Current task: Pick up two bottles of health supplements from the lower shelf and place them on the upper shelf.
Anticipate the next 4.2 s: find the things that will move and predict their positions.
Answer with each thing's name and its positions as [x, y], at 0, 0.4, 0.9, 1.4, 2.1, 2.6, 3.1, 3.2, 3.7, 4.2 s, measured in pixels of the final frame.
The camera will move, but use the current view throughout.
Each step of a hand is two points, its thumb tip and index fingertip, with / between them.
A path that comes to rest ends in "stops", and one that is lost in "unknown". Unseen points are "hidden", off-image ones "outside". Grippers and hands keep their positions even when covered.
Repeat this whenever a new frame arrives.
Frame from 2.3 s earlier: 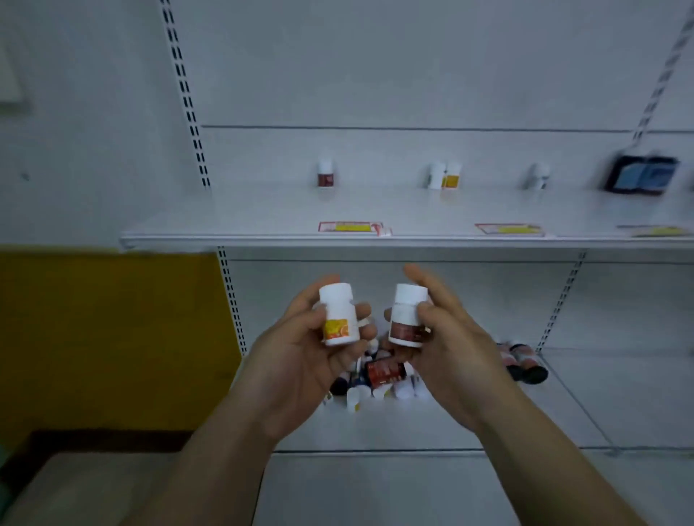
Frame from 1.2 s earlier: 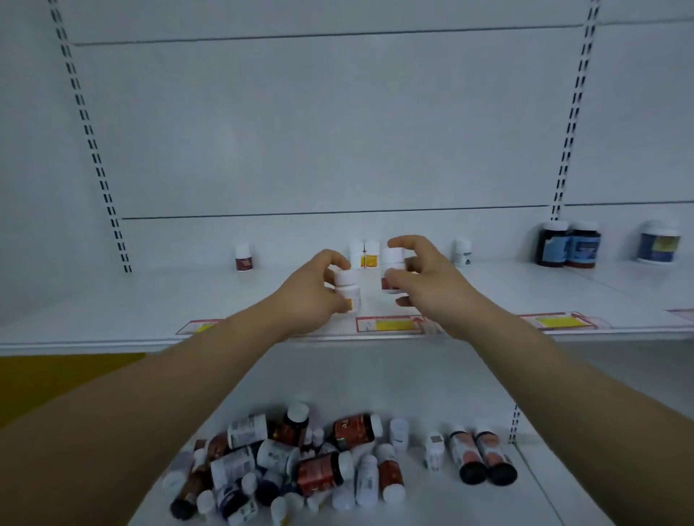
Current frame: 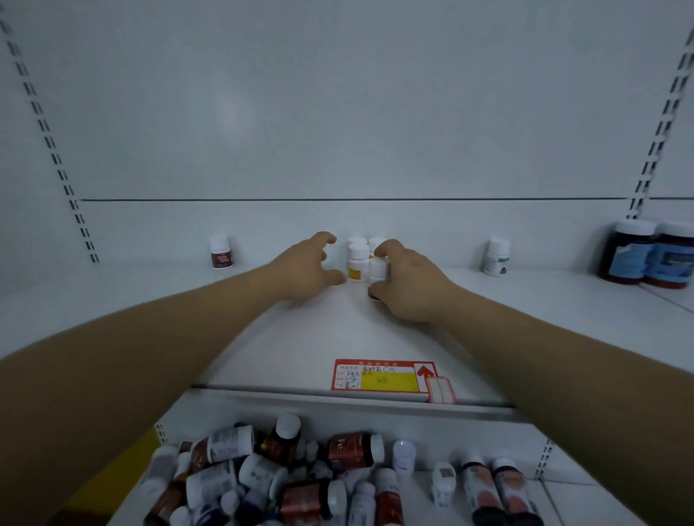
small white bottle with maroon label: [377, 275] [249, 279] [242, 254] stops
white jar with grey label: [211, 485] [211, 485] [211, 485] [211, 485] [211, 485] [211, 485] [211, 485] [211, 485] [215, 479] [219, 467]
white jar with grey label: [230, 444] [230, 444] [230, 444] [230, 444] [230, 444] [230, 444] [230, 444] [230, 444] [223, 443] [224, 425]
left hand: [348, 274]/[335, 238] [176, 306]/[177, 290] [166, 310]/[174, 284] [166, 309]/[174, 283] [76, 363]/[104, 317] outside outside outside [206, 499]/[203, 454] [208, 494]/[203, 466]
right hand: [368, 282]/[373, 247] [229, 290]/[245, 252] [223, 264]/[246, 244] [230, 260]/[250, 241] [122, 298]/[172, 266] outside/[86, 504] [180, 512]/[205, 487] [188, 492]/[215, 467] [235, 452]/[232, 416] [228, 440]/[239, 415]

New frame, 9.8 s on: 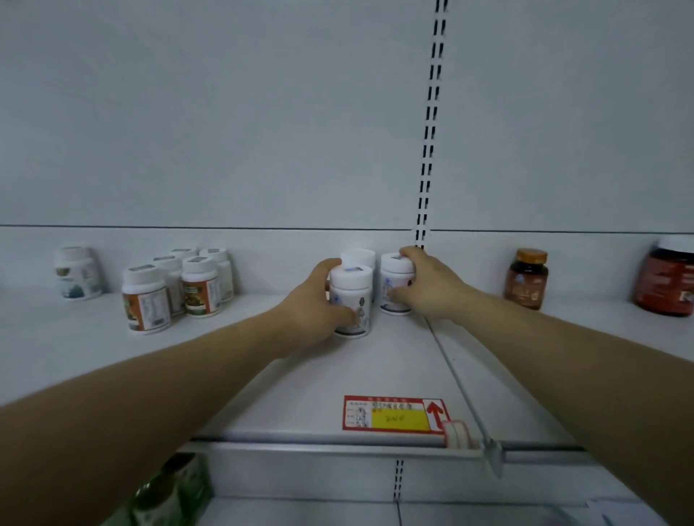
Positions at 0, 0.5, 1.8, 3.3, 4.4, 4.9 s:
left hand: [353, 318]/[346, 264] [359, 305]/[342, 252] unknown

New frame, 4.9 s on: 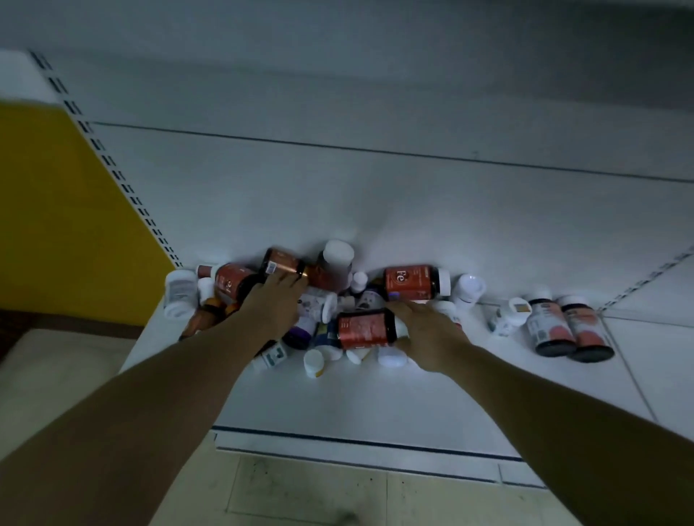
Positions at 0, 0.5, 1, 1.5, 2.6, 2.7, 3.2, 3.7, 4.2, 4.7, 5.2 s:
white jar with grey label: [317, 304] [303, 297] outside hidden hidden hidden hidden hidden hidden hidden hidden
red Fe bottle with white cap: [369, 329] [376, 327] outside hidden hidden hidden hidden hidden hidden hidden hidden
left hand: [294, 310]/[303, 273] [292, 300]/[274, 268] [366, 481]/[435, 469] unknown
right hand: [389, 335]/[382, 292] [399, 311]/[409, 284] outside unknown

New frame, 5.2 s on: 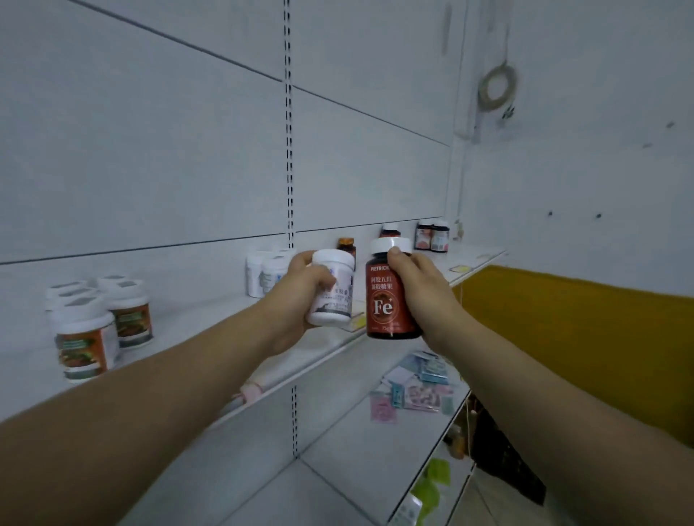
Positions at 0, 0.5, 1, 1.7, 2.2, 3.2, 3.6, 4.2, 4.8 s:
white jar with grey label: [331, 287] [323, 286] [308, 276] [306, 273] stops
red Fe bottle with white cap: [393, 290] [348, 254] [352, 261] [354, 260] [402, 241] [417, 239] [411, 238] [429, 239] hidden
left hand: [329, 283]/[332, 255] [332, 293]/[319, 260] [317, 282]/[298, 250] [316, 280]/[293, 249] [393, 265]/[371, 245] [425, 266]/[401, 261] [425, 266]/[402, 261] [425, 256]/[401, 250] [399, 386]/[336, 373]
right hand: [389, 247]/[389, 256] [336, 232]/[336, 234] [335, 250]/[329, 243] [338, 248]/[331, 242] [387, 226]/[384, 224] [406, 238]/[398, 231] [400, 239]/[394, 230] [412, 217]/[406, 202] [354, 299]/[291, 265]

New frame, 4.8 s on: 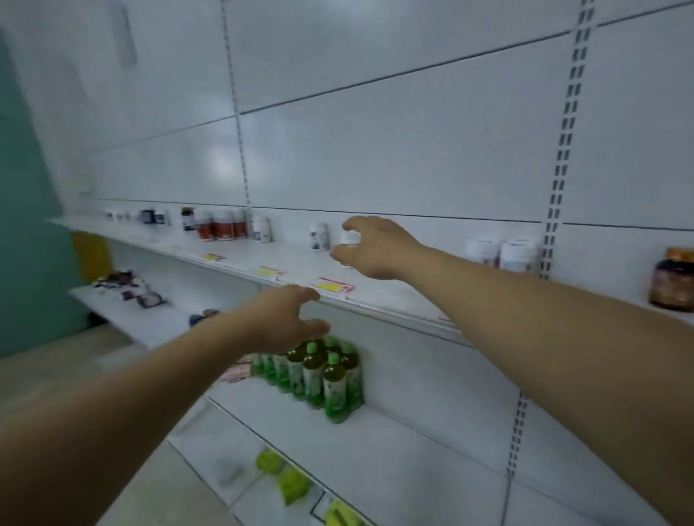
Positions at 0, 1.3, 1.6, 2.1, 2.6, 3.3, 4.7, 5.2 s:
dark bottle with pink and white label: hidden [148, 296] [148, 296] [148, 296] [148, 296] [146, 298] [37, 246] [22, 262]
dark bottle with pink and white label: hidden [154, 300] [154, 300] [154, 300] [154, 300] [150, 303] [20, 252] outside
left hand: [333, 322]/[323, 290] [93, 293]/[93, 285] [84, 282]/[87, 277] [91, 284]/[97, 281] [108, 287]/[119, 285] [141, 295]/[145, 295] [17, 250]/[42, 233] outside/[25, 254]
right hand: [328, 247]/[343, 223] [98, 277]/[113, 271] [99, 272]/[114, 268] [112, 274]/[122, 275] [125, 285]/[135, 289] [142, 297]/[151, 297] outside/[33, 247] outside

